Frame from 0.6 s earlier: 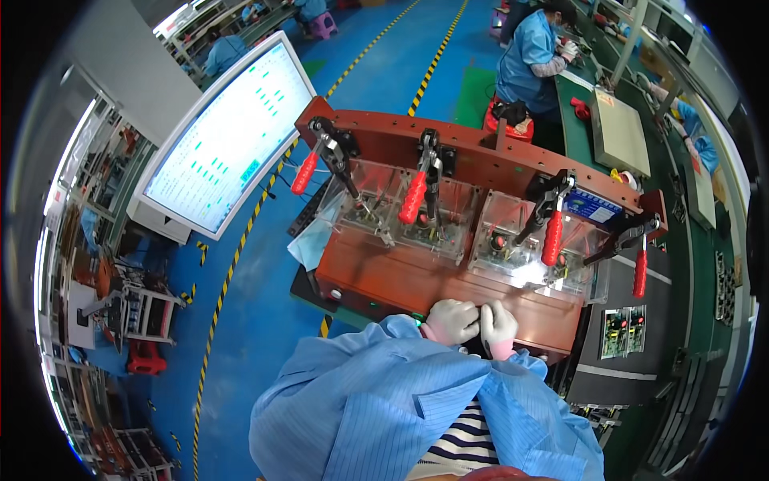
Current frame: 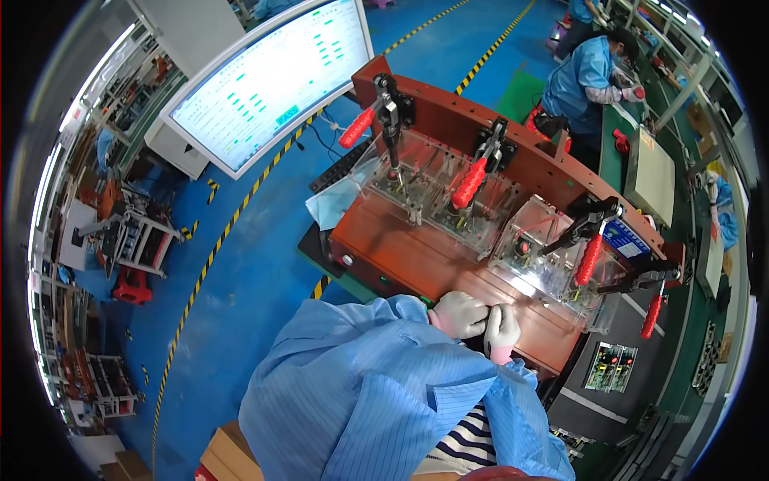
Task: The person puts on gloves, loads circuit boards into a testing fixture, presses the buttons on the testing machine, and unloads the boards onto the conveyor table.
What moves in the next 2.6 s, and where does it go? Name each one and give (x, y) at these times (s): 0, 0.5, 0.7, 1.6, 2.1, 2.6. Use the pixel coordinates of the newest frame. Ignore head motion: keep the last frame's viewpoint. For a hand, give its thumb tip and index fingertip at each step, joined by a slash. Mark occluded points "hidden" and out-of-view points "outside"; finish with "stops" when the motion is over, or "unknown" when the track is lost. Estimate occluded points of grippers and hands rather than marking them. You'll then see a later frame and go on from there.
red-handled toggle clamp: (470, 183) (470, 183) (470, 183) (470, 183) (470, 183) (495, 175)
left hand: (485, 323)/(478, 314) (486, 320)/(480, 312) (486, 318)/(479, 310) (465, 341)/(466, 331) (389, 277)/(390, 240) (392, 277)/(401, 237)
right hand: (494, 310)/(492, 311) (496, 307)/(494, 308) (497, 306)/(495, 307) (489, 311)/(486, 310) (495, 254)/(497, 238) (490, 170)/(495, 144)

